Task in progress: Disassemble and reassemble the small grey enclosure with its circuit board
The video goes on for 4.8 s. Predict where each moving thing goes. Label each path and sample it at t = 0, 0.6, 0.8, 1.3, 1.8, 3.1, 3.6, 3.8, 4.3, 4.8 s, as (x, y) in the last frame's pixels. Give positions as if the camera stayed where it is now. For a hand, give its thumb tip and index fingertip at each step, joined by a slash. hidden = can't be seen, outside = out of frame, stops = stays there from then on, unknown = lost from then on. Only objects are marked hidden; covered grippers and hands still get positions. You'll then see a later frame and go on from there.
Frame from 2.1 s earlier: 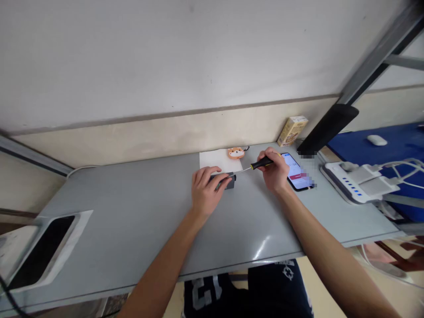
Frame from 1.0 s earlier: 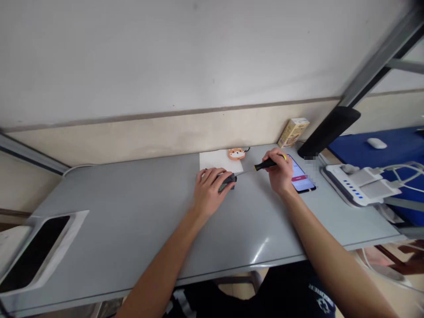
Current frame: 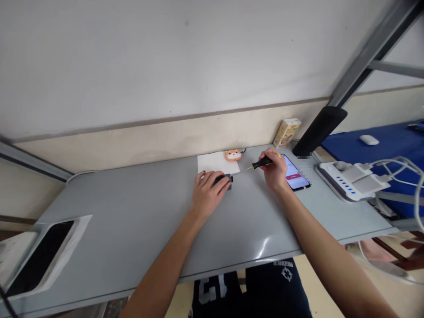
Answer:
black and yellow screwdriver: (259, 163) (252, 161) (241, 159) (228, 171) (227, 173) (253, 159) (257, 158) (260, 156) (252, 163) (251, 163)
tiny black screw: (204, 170) (204, 170) (204, 170) (204, 170) (203, 173) (225, 163) (224, 166) (223, 168) (222, 172) (222, 171)
left hand: (227, 183)/(229, 181) (226, 183)/(229, 181) (226, 183)/(230, 181) (192, 171)/(196, 170) (195, 179)/(203, 172) (216, 182)/(215, 178) (220, 199)/(221, 179) (221, 193)/(220, 187) (215, 177)/(216, 190) (216, 179)/(220, 188)
right hand: (266, 153)/(264, 158) (259, 152)/(257, 159) (247, 156)/(244, 157) (231, 173)/(228, 169) (230, 174)/(226, 169) (260, 149)/(257, 156) (265, 148)/(262, 155) (268, 146)/(265, 153) (261, 148)/(256, 158) (261, 149)/(257, 158)

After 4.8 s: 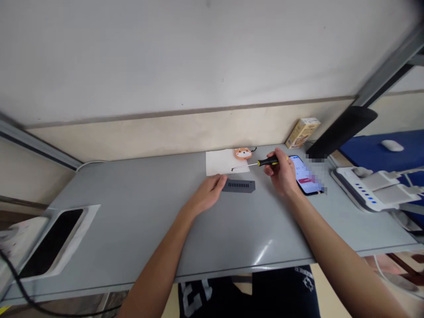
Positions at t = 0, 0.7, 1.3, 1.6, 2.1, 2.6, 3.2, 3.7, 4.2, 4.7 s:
small grey enclosure: (238, 185) (244, 192) (245, 196) (245, 194) stops
black and yellow screwdriver: (264, 163) (276, 156) (274, 164) (268, 168) (266, 166) stops
tiny black screw: (233, 170) (238, 174) (242, 178) hidden hidden hidden hidden hidden hidden hidden
left hand: (226, 177)/(228, 187) (236, 206)/(239, 190) (237, 204)/(233, 189) (237, 197)/(229, 188) (238, 192)/(232, 185) (238, 192)/(232, 186) (236, 190)/(233, 185) stops
right hand: (277, 148)/(270, 158) (290, 143)/(283, 152) (285, 148)/(282, 156) (277, 151)/(274, 160) (278, 148)/(269, 161) (279, 148)/(269, 162) (275, 150)/(266, 163) stops

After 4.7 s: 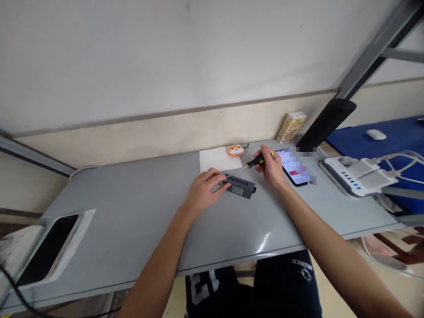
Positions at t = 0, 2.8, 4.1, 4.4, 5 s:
small grey enclosure: (238, 186) (236, 187) (235, 192) (228, 188) (227, 183)
black and yellow screwdriver: (254, 162) (251, 190) (251, 190) (251, 190) (255, 149)
left hand: (228, 184)/(227, 182) (211, 179)/(213, 181) (223, 181)/(226, 183) (220, 178)/(222, 181) (204, 166)/(209, 177)
right hand: (263, 145)/(256, 157) (258, 201)/(255, 178) (247, 204)/(238, 180) (241, 194)/(237, 186) (268, 126)/(265, 130)

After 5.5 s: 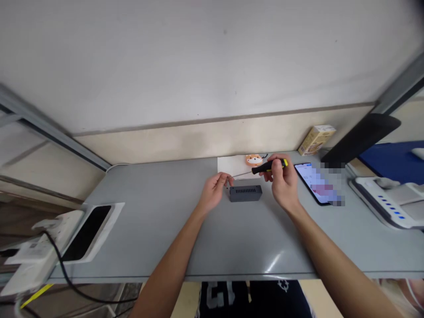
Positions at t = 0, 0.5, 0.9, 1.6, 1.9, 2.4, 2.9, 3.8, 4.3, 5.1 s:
black and yellow screwdriver: (261, 168) (261, 168) (264, 166) (264, 167) (264, 167) (264, 167) (265, 168) (262, 172) (257, 176) (249, 176)
left hand: (226, 174)/(233, 183) (229, 176)/(234, 182) (233, 179)/(232, 177) (230, 178)/(232, 178) (231, 178)/(232, 179) (231, 178)/(232, 181) (234, 181)/(234, 181) (227, 178)/(230, 182) (234, 184)/(232, 184) (210, 169)/(209, 174)
right hand: (275, 161)/(270, 162) (276, 161)/(270, 162) (281, 158)/(274, 160) (281, 158)/(274, 161) (281, 158)/(275, 161) (279, 159)/(274, 161) (280, 159)/(275, 162) (277, 161)/(271, 165) (268, 166)/(266, 167) (255, 167)/(252, 171)

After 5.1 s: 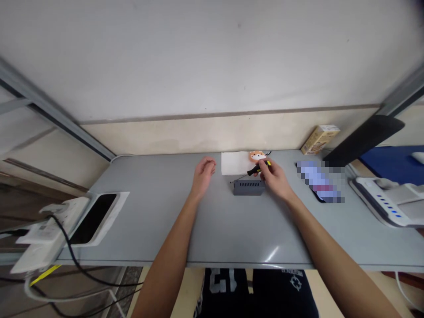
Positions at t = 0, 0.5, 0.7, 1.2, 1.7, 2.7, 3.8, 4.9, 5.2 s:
black and yellow screwdriver: (254, 170) (269, 161) (282, 160) (285, 163) (285, 163) (281, 163) (294, 162) (268, 197) (264, 196)
left hand: (215, 162)/(214, 167) (244, 183)/(244, 178) (248, 190)/(251, 183) (250, 191)/(254, 182) (250, 188)/(252, 181) (250, 188)/(254, 182) (242, 192)/(251, 179) (235, 179)/(238, 182) (237, 178)/(239, 180)
right hand: (259, 162)/(255, 166) (284, 150)/(275, 156) (298, 147)/(287, 155) (300, 148)/(290, 158) (299, 148)/(290, 157) (293, 149)/(285, 159) (319, 139)/(296, 150) (274, 188)/(270, 194) (271, 187)/(266, 193)

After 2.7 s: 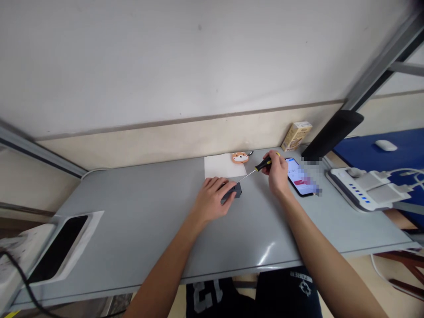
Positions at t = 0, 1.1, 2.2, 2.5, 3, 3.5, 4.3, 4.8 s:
small grey enclosure: (231, 193) (227, 191) (230, 191) (228, 192) (229, 192) (227, 190) (227, 200) (218, 201)
black and yellow screwdriver: (262, 164) (274, 162) (251, 200) (246, 200) (257, 185) (260, 182) (264, 179) (256, 186)
left hand: (233, 193)/(237, 186) (225, 198)/(233, 183) (218, 185)/(223, 187) (219, 184)/(222, 185) (231, 193)/(232, 195) (214, 170)/(214, 171) (223, 195)/(226, 185) (217, 186)/(226, 189)
right hand: (271, 150)/(265, 160) (292, 139)/(274, 150) (255, 191)/(253, 197) (252, 190)/(249, 197) (270, 174)/(262, 181) (272, 171)/(264, 179) (275, 169)/(267, 176) (263, 177)/(259, 184)

